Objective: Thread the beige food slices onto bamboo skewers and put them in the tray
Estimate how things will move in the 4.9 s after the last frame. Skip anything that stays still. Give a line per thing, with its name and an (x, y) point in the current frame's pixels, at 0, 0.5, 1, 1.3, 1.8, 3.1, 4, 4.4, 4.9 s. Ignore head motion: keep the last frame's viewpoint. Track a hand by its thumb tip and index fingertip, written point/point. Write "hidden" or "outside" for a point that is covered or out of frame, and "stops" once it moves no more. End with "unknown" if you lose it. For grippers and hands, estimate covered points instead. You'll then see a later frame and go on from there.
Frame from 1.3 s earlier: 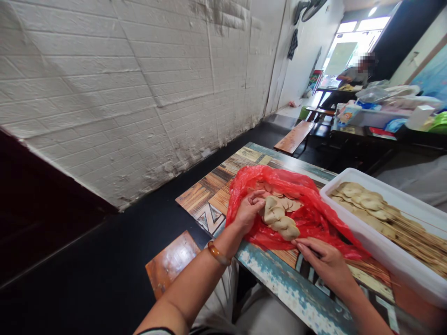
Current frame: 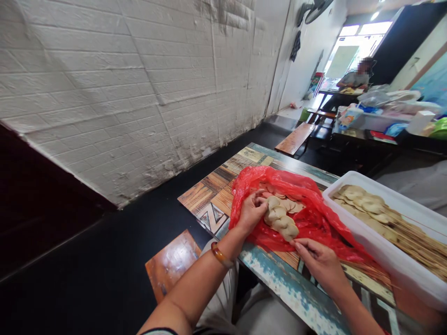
bamboo skewer loaded with beige slices: (282, 221) (284, 217) (284, 211) (289, 205) (293, 192) (304, 200) stops
left hand: (270, 204)/(267, 192) (268, 199)/(264, 192) (271, 202)/(277, 201) (290, 215)/(293, 212) (298, 201)/(296, 197) (311, 201)/(300, 192) (306, 192)/(295, 184) (306, 195)/(294, 187) (304, 197)/(297, 194)
right hand: (295, 245)/(290, 244) (296, 237)/(290, 238) (293, 233)/(286, 233) (297, 228)/(289, 228) (302, 230)/(295, 233) (312, 234)/(301, 237) stops

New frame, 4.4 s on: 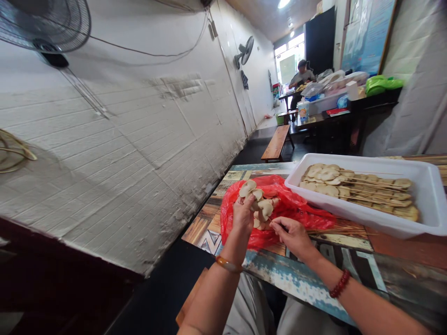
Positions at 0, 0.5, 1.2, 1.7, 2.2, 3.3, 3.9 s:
left hand: (255, 195)/(252, 192) (254, 197)/(254, 196) (258, 199)/(255, 197) (256, 197)/(256, 196) (241, 191)/(247, 193) (243, 195)/(255, 197) (238, 218)/(244, 217)
right hand: (273, 224)/(271, 231) (273, 224)/(271, 230) (275, 223)/(272, 229) (275, 223)/(273, 229) (274, 225)/(272, 230) (273, 221)/(273, 226) (279, 211)/(275, 215)

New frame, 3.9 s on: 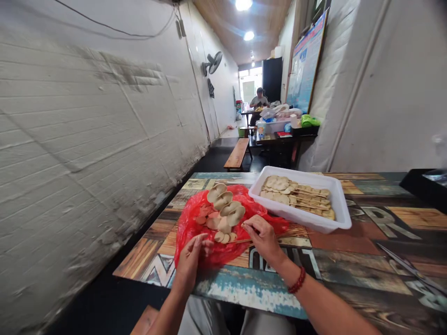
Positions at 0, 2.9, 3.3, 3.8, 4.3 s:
left hand: (202, 237)/(208, 235) (206, 247)/(209, 244) (204, 250)/(209, 247) (203, 246)/(207, 242) (231, 243)/(233, 246)
right hand: (246, 225)/(242, 230) outside (242, 246)/(239, 245) (243, 244)/(242, 245) (244, 245)/(245, 248)

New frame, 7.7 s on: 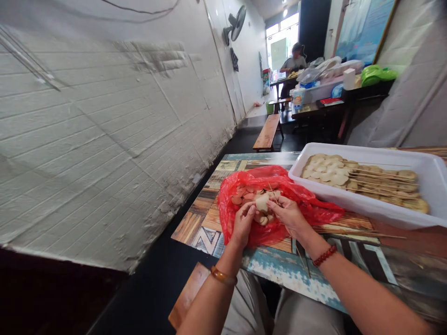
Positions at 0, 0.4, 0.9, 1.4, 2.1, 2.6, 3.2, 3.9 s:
thin bamboo skewer: (288, 226) (287, 238) (289, 239) (292, 234) (294, 233) (289, 237) stops
round beige food slice: (262, 202) (254, 209) (253, 207) (261, 213) (251, 208) stops
left hand: (257, 208)/(259, 205) (255, 209)/(256, 209) (255, 210)/(251, 202) (262, 219)/(261, 201) (254, 210)/(253, 209) (252, 209)/(249, 202) (252, 209)/(250, 204) (256, 210)/(255, 207)
right hand: (267, 202)/(267, 204) (263, 210)/(262, 214) (266, 216)/(259, 214) (267, 214)/(264, 212) (271, 208)/(264, 206) (265, 220)/(257, 217) stops

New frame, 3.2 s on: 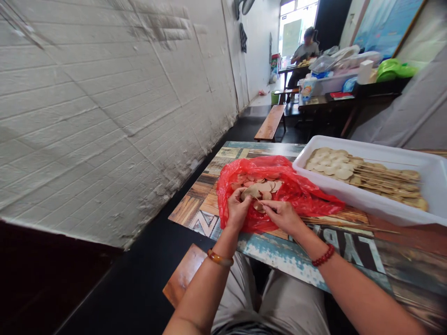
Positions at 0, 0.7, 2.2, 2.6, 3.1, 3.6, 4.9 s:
right hand: (264, 207)/(255, 203) (265, 207)/(256, 204) (262, 210)/(257, 212) (262, 208)/(259, 210) (262, 207)/(260, 210) (262, 205)/(260, 210) (261, 209)/(258, 213)

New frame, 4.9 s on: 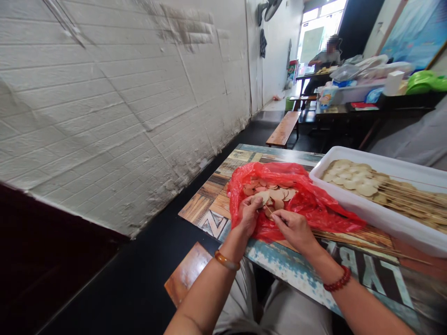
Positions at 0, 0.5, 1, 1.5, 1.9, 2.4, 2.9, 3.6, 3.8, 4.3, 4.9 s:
thin bamboo skewer: (293, 234) (294, 235) (313, 228) (312, 228) (301, 236) (298, 239) stops
round beige food slice: (264, 198) (269, 203) (293, 188) (291, 189) (272, 202) (268, 209) stops
round beige food slice: hidden hidden hidden (274, 197) (261, 195) (256, 195) (257, 193) (259, 196) stops
left hand: (263, 198)/(264, 198) (270, 203)/(270, 203) (273, 202)/(273, 204) (274, 199)/(271, 201) (259, 196)/(256, 193) (254, 196)/(252, 192) (257, 197)/(253, 192) (258, 199)/(258, 195) (260, 199)/(259, 196) stops
right hand: (275, 216)/(270, 220) (275, 213)/(272, 219) (297, 198)/(293, 205) (295, 199)/(291, 207) (280, 212)/(278, 219) (276, 218)/(276, 225) stops

